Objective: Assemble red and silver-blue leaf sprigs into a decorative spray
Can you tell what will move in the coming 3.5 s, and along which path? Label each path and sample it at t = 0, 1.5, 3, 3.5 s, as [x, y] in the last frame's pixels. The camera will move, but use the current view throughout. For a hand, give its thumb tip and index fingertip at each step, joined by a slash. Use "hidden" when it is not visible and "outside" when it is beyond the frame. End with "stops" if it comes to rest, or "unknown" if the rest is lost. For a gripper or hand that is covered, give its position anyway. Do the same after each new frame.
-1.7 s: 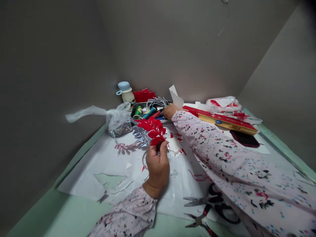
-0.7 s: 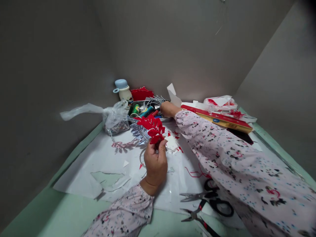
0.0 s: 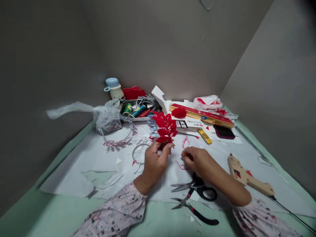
red and silver-blue leaf sprig: [165, 127] [173, 132] [185, 134] [175, 130]
red thread: [181, 165] hidden [190, 161] [190, 161]
left hand: [171, 145]/[171, 145] [177, 148]/[178, 149] [180, 151]/[182, 158] [178, 145]/[181, 143]
right hand: [187, 158]/[181, 158] [181, 159]/[175, 154] [197, 144]/[191, 143] [239, 159]/[238, 156]

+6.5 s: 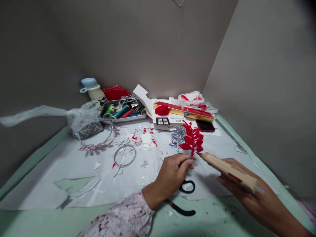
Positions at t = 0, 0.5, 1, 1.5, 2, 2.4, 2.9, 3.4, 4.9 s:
red and silver-blue leaf sprig: [193, 140] [193, 141] [193, 141] [193, 141] [193, 141] [193, 141] [193, 141] [193, 141] [147, 120]
beige hot glue gun: [229, 171] [227, 173] [227, 173] [227, 174] [226, 174] [226, 173] [225, 173] [226, 173] [209, 169]
left hand: [191, 161]/[194, 169] [192, 162]/[195, 171] [192, 162]/[195, 172] [192, 162]/[195, 172] [192, 162]/[195, 171] [192, 162]/[196, 172] [192, 162]/[195, 173] [192, 162]/[195, 173] [152, 141]/[157, 141]
right hand: [219, 177]/[211, 160] [218, 179]/[210, 164] [217, 179]/[211, 173] [218, 179]/[212, 173] [217, 179]/[213, 175] [217, 179]/[213, 175] [217, 178]/[214, 177] [218, 179]/[215, 177] [197, 159]/[191, 152]

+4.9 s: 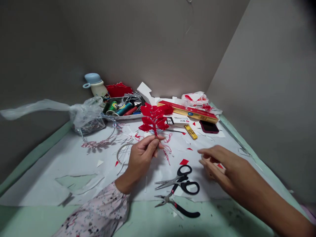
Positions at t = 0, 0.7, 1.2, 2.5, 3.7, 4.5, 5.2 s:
red and silver-blue leaf sprig: [154, 118] [143, 117] [151, 120] [158, 124] [160, 126] [164, 129] [163, 129]
left hand: [158, 140]/[163, 140] [152, 135]/[156, 135] [157, 140]/[161, 140] [161, 144]/[166, 144] [163, 146]/[167, 146] [166, 149]/[169, 150] [165, 149]/[169, 150]
right hand: [205, 160]/[198, 152] [196, 110]/[197, 112] [200, 109]/[199, 102] [175, 155]/[175, 157] [175, 142]/[173, 144] [175, 145]/[174, 143] [172, 145]/[171, 142]

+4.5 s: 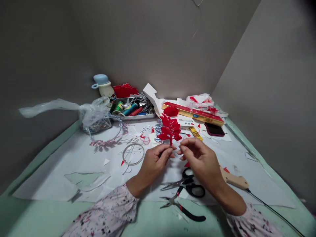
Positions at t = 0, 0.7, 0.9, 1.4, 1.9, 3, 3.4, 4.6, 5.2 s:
left hand: [172, 150]/[175, 152] [171, 150]/[175, 152] [172, 150]/[175, 153] [174, 151]/[177, 155] stops

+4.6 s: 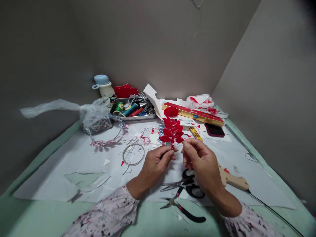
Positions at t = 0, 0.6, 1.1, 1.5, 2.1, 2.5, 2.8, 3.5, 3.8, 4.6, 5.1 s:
red and silver-blue leaf sprig: [172, 132] [174, 133] [175, 133] [176, 133] [176, 133] [170, 130] [165, 126] [165, 126] stops
red thread: hidden hidden hidden hidden hidden hidden [185, 143] [185, 143] [185, 143] [192, 142] [223, 109]
left hand: [173, 152]/[177, 156] [175, 155]/[179, 156] [176, 155]/[180, 156] [176, 155]/[180, 156] [175, 155]/[179, 157] [173, 150]/[177, 151] [169, 145]/[173, 144] [167, 145]/[171, 142] stops
right hand: [184, 143]/[182, 145] [181, 150]/[178, 148] [181, 150]/[178, 149] [181, 151]/[178, 150] [181, 151]/[179, 150] [183, 149]/[181, 147] [190, 144]/[186, 140] [200, 137]/[194, 129] [199, 137]/[196, 125] [213, 114]/[208, 114] [239, 86]/[236, 98]

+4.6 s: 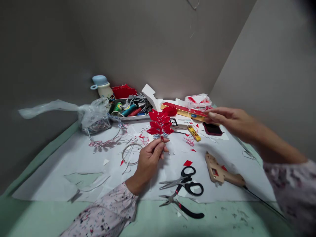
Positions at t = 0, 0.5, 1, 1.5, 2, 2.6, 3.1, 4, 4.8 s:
red and silver-blue leaf sprig: [160, 123] [161, 124] [161, 123] [159, 123] [160, 124] [168, 127] [173, 132] [175, 133] [179, 138]
red thread: [190, 140] [220, 108] [217, 106] [210, 120] [199, 144] [199, 144] [199, 144] hidden hidden
left hand: [164, 143]/[168, 141] [164, 144]/[168, 141] [164, 144]/[168, 142] [163, 143]/[167, 141] [164, 144]/[168, 142] [170, 149]/[174, 149] [174, 153]/[178, 159] [175, 154]/[180, 154] [181, 164]/[185, 165]
right hand: [210, 114]/[206, 114] [235, 86]/[232, 97] [226, 85]/[234, 78] [174, 177]/[166, 163] [153, 228]/[152, 218] [176, 147]/[171, 147] [174, 147]/[173, 155] [184, 140]/[181, 146] [183, 138]/[180, 137]

